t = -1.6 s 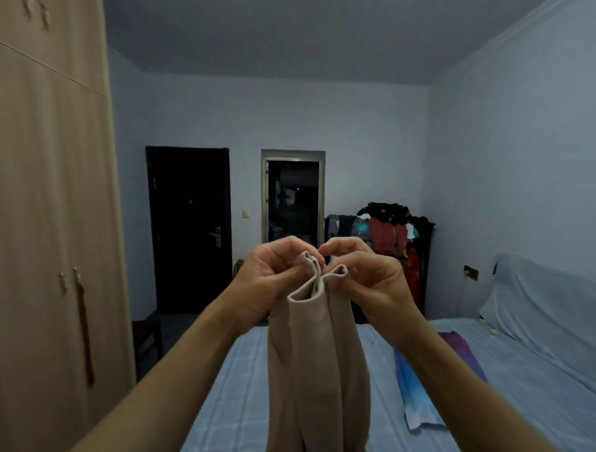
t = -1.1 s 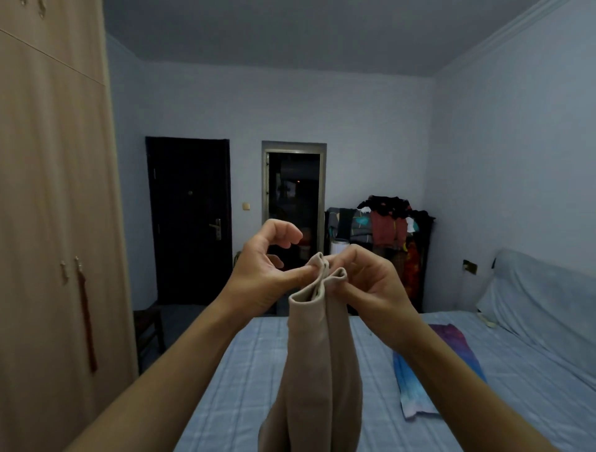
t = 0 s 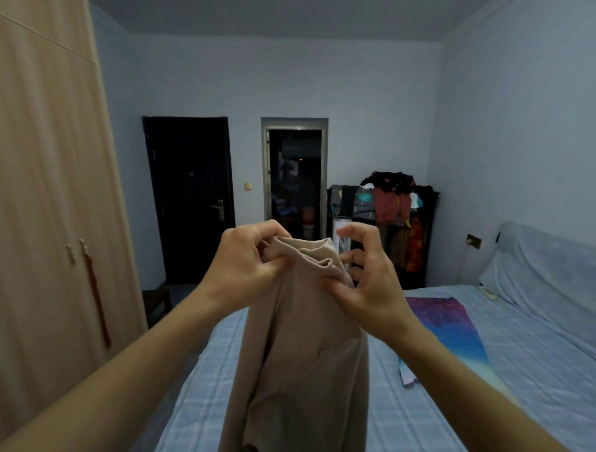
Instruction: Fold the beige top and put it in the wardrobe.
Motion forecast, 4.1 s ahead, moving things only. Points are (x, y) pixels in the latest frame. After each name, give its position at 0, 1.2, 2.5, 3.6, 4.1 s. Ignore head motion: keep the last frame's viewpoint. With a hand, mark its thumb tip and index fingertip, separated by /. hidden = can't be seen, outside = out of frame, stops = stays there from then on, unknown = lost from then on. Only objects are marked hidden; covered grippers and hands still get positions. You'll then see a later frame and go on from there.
beige long-sleeved top: (303, 363) (291, 397) (277, 358) (305, 359) (308, 323)
left hand: (289, 252)/(294, 250) (274, 288)/(274, 280) (268, 277)/(269, 273) (269, 285)/(271, 281) (279, 272)/(279, 270)
right hand: (322, 276)/(336, 236) (314, 296)/(311, 298) (305, 337)/(307, 336) (349, 314)/(344, 311) (341, 290)/(337, 289)

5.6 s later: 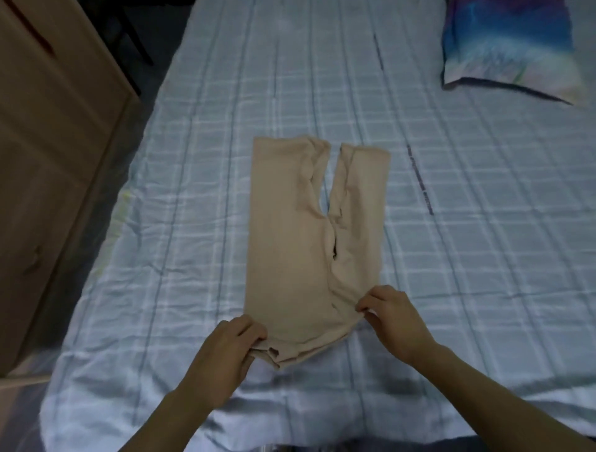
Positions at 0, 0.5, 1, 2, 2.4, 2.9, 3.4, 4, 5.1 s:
left hand: (249, 361)/(265, 343) (284, 303)/(277, 289) (276, 227)/(278, 203) (303, 186)/(307, 173) (349, 170)/(363, 155) (343, 157)/(355, 145) (343, 178)/(345, 175) (347, 176)/(353, 162) (384, 177)/(399, 180)
right hand: (370, 315)/(360, 314) (342, 283)/(338, 261) (306, 218)/(302, 199) (334, 179)/(339, 171) (356, 188)/(366, 177) (350, 183)/(360, 166) (362, 189)/(363, 170) (367, 167)/(370, 160) (380, 218)/(393, 193)

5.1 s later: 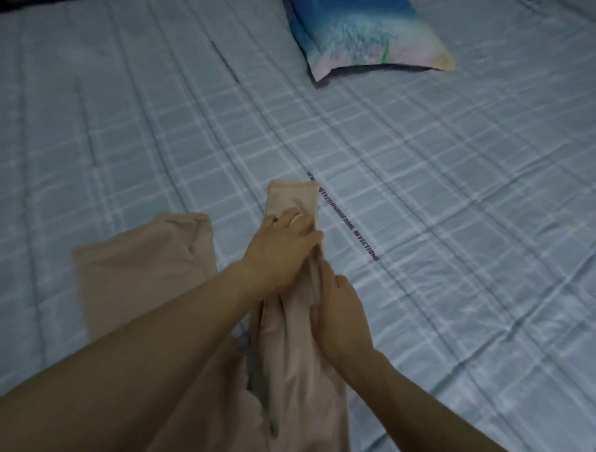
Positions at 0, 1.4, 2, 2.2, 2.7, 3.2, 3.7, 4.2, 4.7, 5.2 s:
beige long-sleeved top: (242, 382) (180, 395) (183, 384) (187, 385) (205, 414) (205, 414) (202, 441) (195, 451) outside hidden
left hand: (299, 244)/(319, 234) (113, 332)/(121, 296) (110, 310)/(95, 289) (120, 332)/(108, 297) outside/(168, 407) outside outside outside outside unknown
right hand: (318, 304)/(319, 258) (154, 450)/(165, 420) (192, 400)/(185, 399) (188, 442)/(188, 413) outside/(201, 415) outside outside outside outside unknown

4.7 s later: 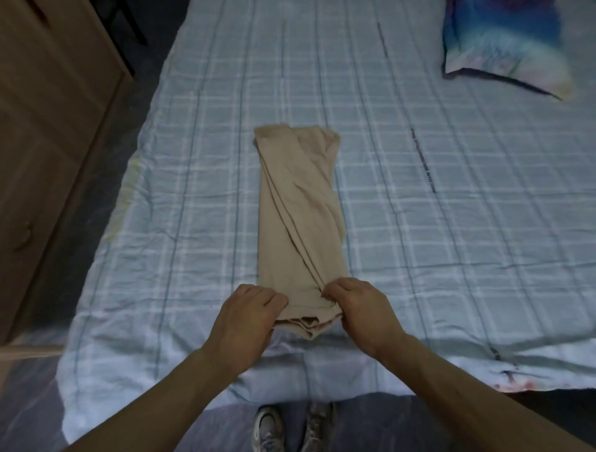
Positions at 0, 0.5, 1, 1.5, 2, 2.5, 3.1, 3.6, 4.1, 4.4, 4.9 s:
beige long-sleeved top: (299, 231) (299, 273) (304, 226) (298, 210) (298, 221) (298, 221) (298, 221) (295, 213) (303, 206) stops
left hand: (256, 336)/(279, 315) (233, 405)/(266, 372) (269, 251)/(267, 247) (274, 167)/(269, 162) (294, 208)/(286, 194) (293, 209)/(288, 192) (275, 286)/(283, 247) (272, 246)/(276, 246) (283, 191)/(279, 187) (273, 180)/(270, 161) (289, 205)/(287, 193)
right hand: (347, 314)/(328, 301) (369, 357)/(346, 354) (343, 245)/(350, 251) (329, 174)/(320, 161) (300, 206)/(306, 188) (302, 205)/(307, 186) (301, 255)/(305, 228) (317, 260)/(311, 245) (326, 200)/(325, 190) (324, 179)/(318, 168) (305, 206)/(308, 188)

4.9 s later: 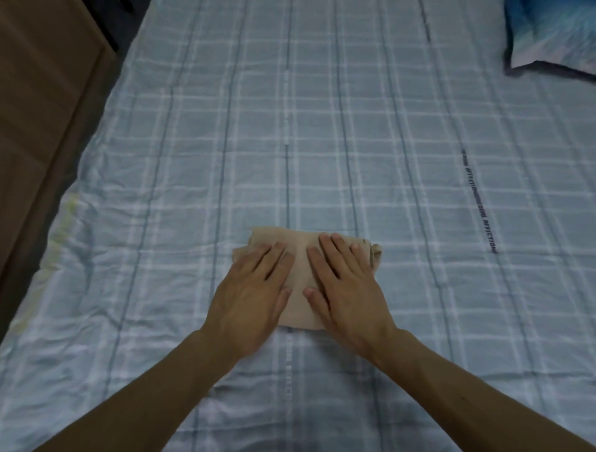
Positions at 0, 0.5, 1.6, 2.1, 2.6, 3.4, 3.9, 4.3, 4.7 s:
beige long-sleeved top: (301, 277) (301, 277) (181, 404) hidden hidden hidden hidden hidden outside
left hand: (285, 285)/(284, 258) (285, 288)/(287, 260) outside unknown
right hand: (309, 287)/(315, 251) (310, 288)/(315, 250) outside/(314, 403) unknown

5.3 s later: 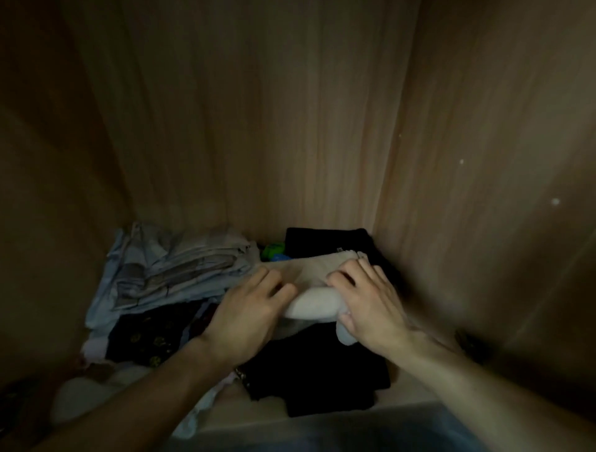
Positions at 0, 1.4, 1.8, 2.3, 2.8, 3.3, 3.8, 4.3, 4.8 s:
beige long-sleeved top: (310, 289) (310, 305) stops
left hand: (277, 317)/(285, 298) (310, 322)/(310, 288) (310, 319)/(311, 289) (309, 320)/(311, 290) (304, 307)/(296, 276) (292, 273)/(281, 255) outside/(269, 40) unknown
right hand: (343, 317)/(333, 284) (316, 310)/(312, 279) (316, 309)/(313, 281) (316, 311)/(312, 284) (334, 305)/(334, 272) (343, 275)/(343, 248) outside unknown

